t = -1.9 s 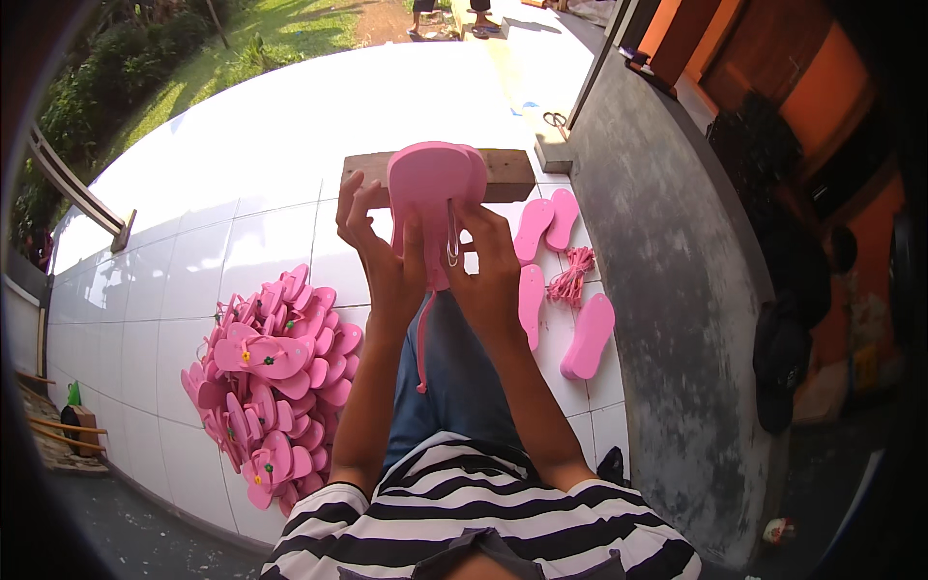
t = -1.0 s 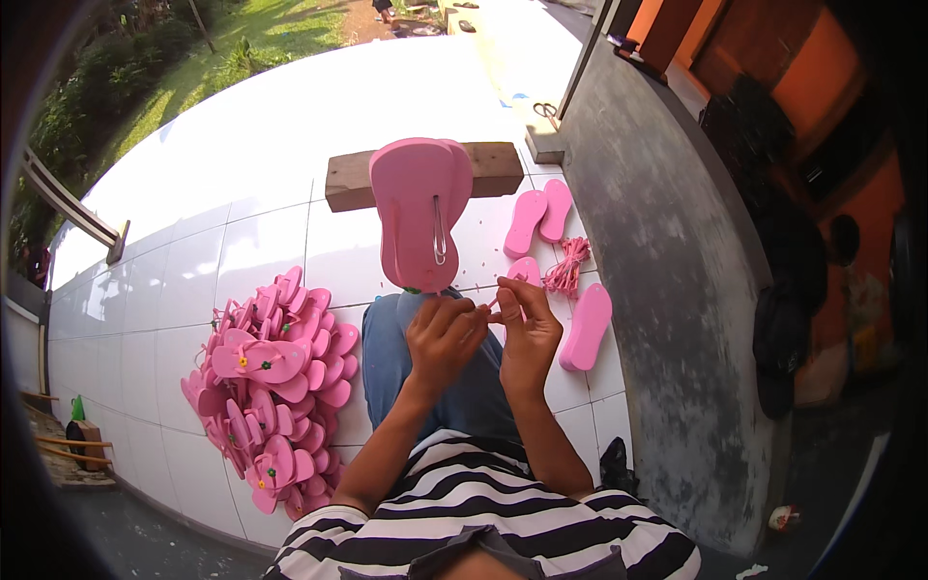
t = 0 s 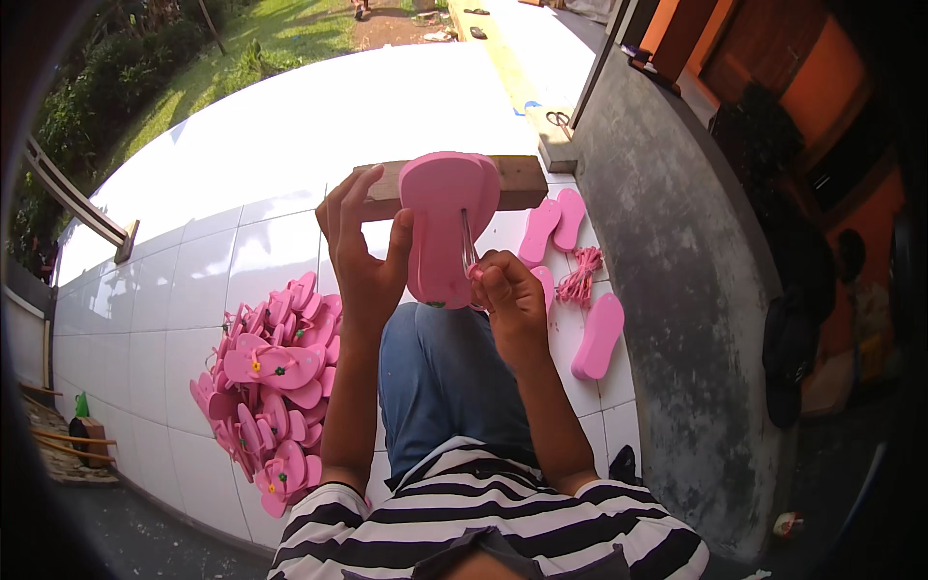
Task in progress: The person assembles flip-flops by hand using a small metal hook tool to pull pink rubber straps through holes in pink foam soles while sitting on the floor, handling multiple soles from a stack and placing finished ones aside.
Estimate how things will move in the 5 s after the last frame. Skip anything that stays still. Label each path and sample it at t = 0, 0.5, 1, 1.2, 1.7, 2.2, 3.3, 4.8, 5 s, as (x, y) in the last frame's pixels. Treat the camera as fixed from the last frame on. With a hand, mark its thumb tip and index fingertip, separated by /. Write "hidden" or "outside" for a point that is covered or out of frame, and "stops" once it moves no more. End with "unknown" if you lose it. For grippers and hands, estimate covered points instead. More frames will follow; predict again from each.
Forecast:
pink foam flip-flop sole: (441, 228) (447, 233) (442, 230) (445, 229) (444, 236) (441, 238) (453, 302) (477, 396) (479, 394)
pink strap with green flower: (464, 283) (462, 274) (461, 269) (462, 268) (475, 292) (473, 308) hidden hidden hidden
left hand: (414, 211)/(391, 184) (438, 203)/(421, 185) (436, 199)/(417, 181) (438, 201)/(421, 179) (434, 194)/(418, 169) (424, 192)/(409, 167) (447, 262)/(426, 239) (466, 370)/(448, 350) (461, 343)/(449, 325)
right hand: (490, 268)/(475, 281) (476, 271)/(473, 287) (494, 269)/(485, 283) (484, 279)/(477, 285) (480, 255)/(475, 272) (472, 249)/(460, 258) (487, 252)/(467, 227) (482, 381)/(483, 353) (484, 373)/(490, 341)

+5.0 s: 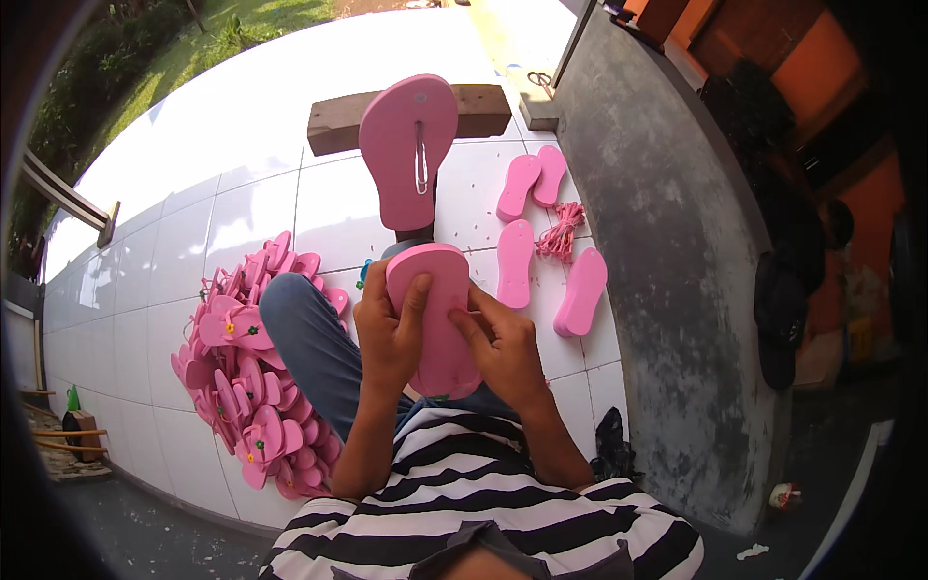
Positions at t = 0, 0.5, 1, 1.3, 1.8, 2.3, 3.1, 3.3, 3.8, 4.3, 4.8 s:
pink foam flip-flop sole: (438, 319) (465, 282) (571, 290) (569, 353) (576, 334) stops
pink strap with green flower: hidden (488, 296) (574, 307) (575, 362) (577, 355) stops
pink strap with yellow flower: hidden hidden (541, 387) (541, 387) (529, 343) (510, 284) (448, 208) (449, 213) (448, 203) (439, 203) (440, 211)
left hand: (427, 278)/(415, 262) (444, 250)/(434, 238) (429, 249)/(440, 235) (432, 256)/(447, 242) (438, 261)/(455, 250) (500, 284)/(497, 264) (381, 201)/(371, 178) (359, 124)/(344, 98) (426, 102)/(422, 92) (432, 108)/(423, 94) (435, 117)/(422, 94)
right hand: (454, 314)/(460, 282) (493, 329)/(490, 319) (576, 350)/(574, 342) (586, 388)/(593, 385) (502, 369)/(504, 360) (515, 267)/(511, 266) (458, 210)/(457, 196) (453, 212)/(452, 199) stops

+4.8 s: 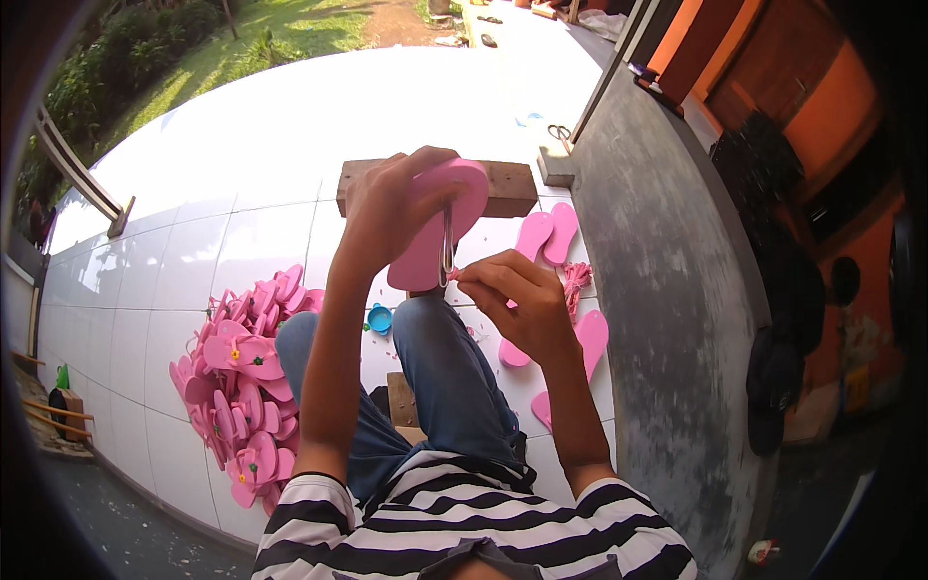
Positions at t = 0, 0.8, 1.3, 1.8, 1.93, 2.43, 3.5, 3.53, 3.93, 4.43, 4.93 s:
pink foam flip-flop sole: (436, 220) (446, 214) (445, 214) (448, 242) (449, 249) (446, 255) (472, 380) (481, 430) (433, 323) (449, 339) (460, 328)
pink strap with yellow flower: (454, 274) (466, 287) (461, 288) (489, 290) (482, 299) (476, 298) (442, 375) (442, 377) (431, 400) (419, 408) hidden
left hand: (459, 189)/(448, 161) (457, 193)/(447, 163) (455, 194)/(446, 165) (461, 232)/(452, 204) (461, 242)/(449, 213) (456, 251)/(449, 222) (477, 375)/(474, 343) (488, 420)/(486, 388) (448, 330)/(442, 302) (400, 372)/(393, 340) (445, 330)/(432, 303)
right hand: (464, 285)/(467, 275) (465, 291)/(471, 277) (466, 288)/(460, 282) (475, 285)/(480, 264) (492, 269)/(512, 225) (447, 262)/(439, 213) (461, 327)/(448, 299) (465, 355)/(449, 326) (437, 351)/(450, 344) (492, 322)/(454, 314) (453, 336)/(475, 305)

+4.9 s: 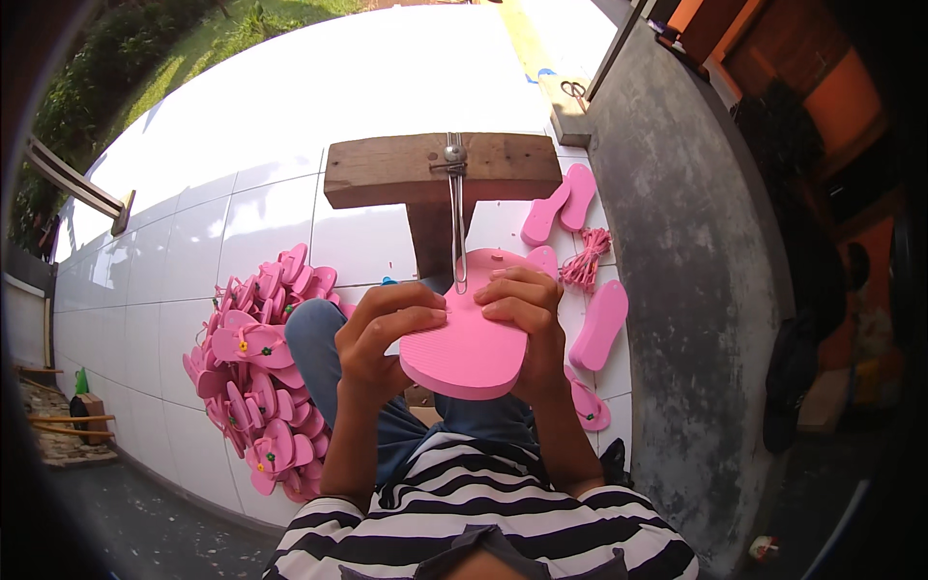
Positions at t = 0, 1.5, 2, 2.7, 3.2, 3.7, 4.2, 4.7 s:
pink foam flip-flop sole: (471, 328) (478, 195) (478, 195) (478, 195) (480, 194) (489, 248) (490, 245) (492, 296)
pink strap with yellow flower: hidden (445, 313) (462, 309) (473, 309) (457, 289) (483, 319) (470, 349) (459, 396)
left hand: (454, 334)/(438, 310) (443, 335)/(441, 327) (389, 333)/(372, 326) (421, 242)/(412, 237) (473, 162)/(454, 156) (445, 264)/(451, 227) (470, 225)/(496, 227) (506, 296)/(510, 276)
right hand: (464, 338)/(487, 308) (438, 333)/(439, 323) (520, 347)/(518, 319) (479, 293)/(487, 279) (462, 297)/(466, 283) (513, 282)/(555, 233) (463, 257)/(461, 196) (458, 303)/(469, 249)

